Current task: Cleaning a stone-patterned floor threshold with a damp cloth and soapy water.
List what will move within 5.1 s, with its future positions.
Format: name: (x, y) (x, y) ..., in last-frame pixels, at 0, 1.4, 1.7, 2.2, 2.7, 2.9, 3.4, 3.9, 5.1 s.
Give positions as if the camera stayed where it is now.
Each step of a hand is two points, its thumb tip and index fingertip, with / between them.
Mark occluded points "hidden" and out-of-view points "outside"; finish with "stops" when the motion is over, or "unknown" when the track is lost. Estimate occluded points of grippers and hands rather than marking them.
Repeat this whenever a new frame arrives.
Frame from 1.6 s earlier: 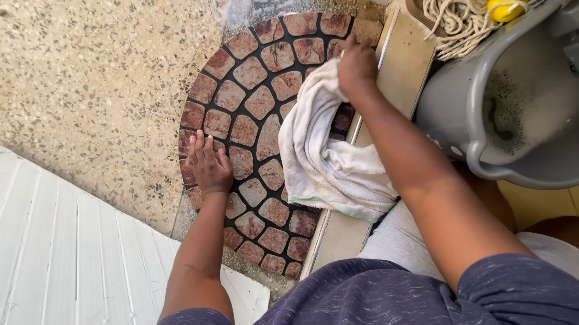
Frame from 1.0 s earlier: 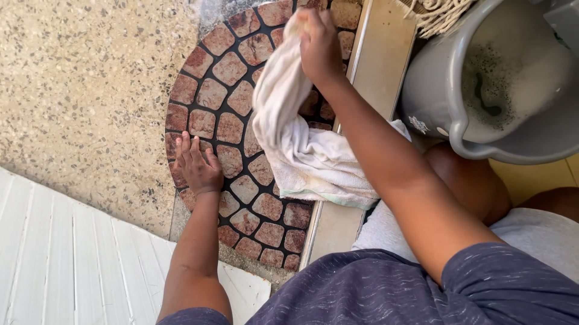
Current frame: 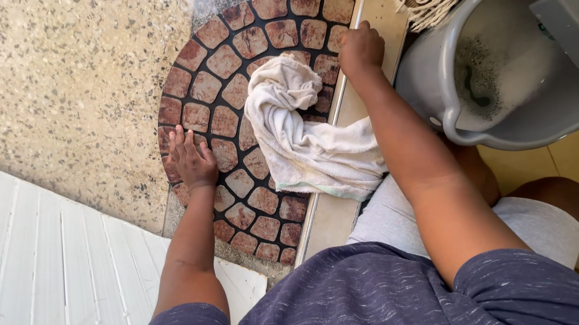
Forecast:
white cleaning cloth: (300, 137) (300, 137) (300, 137) (303, 159) (308, 128) (312, 135) (302, 193) (436, 126) (388, 126)

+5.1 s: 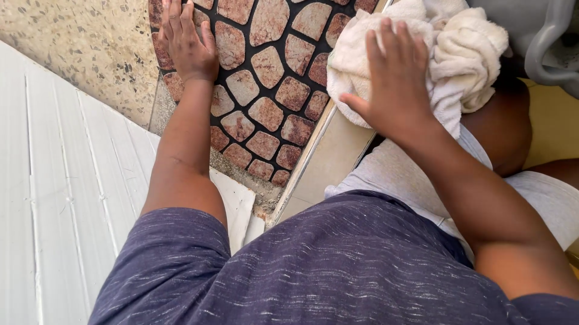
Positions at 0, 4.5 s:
white cleaning cloth: (425, 63) (376, 42)
right hand: (348, 96)/(372, 35) (268, 65)/(267, 62)

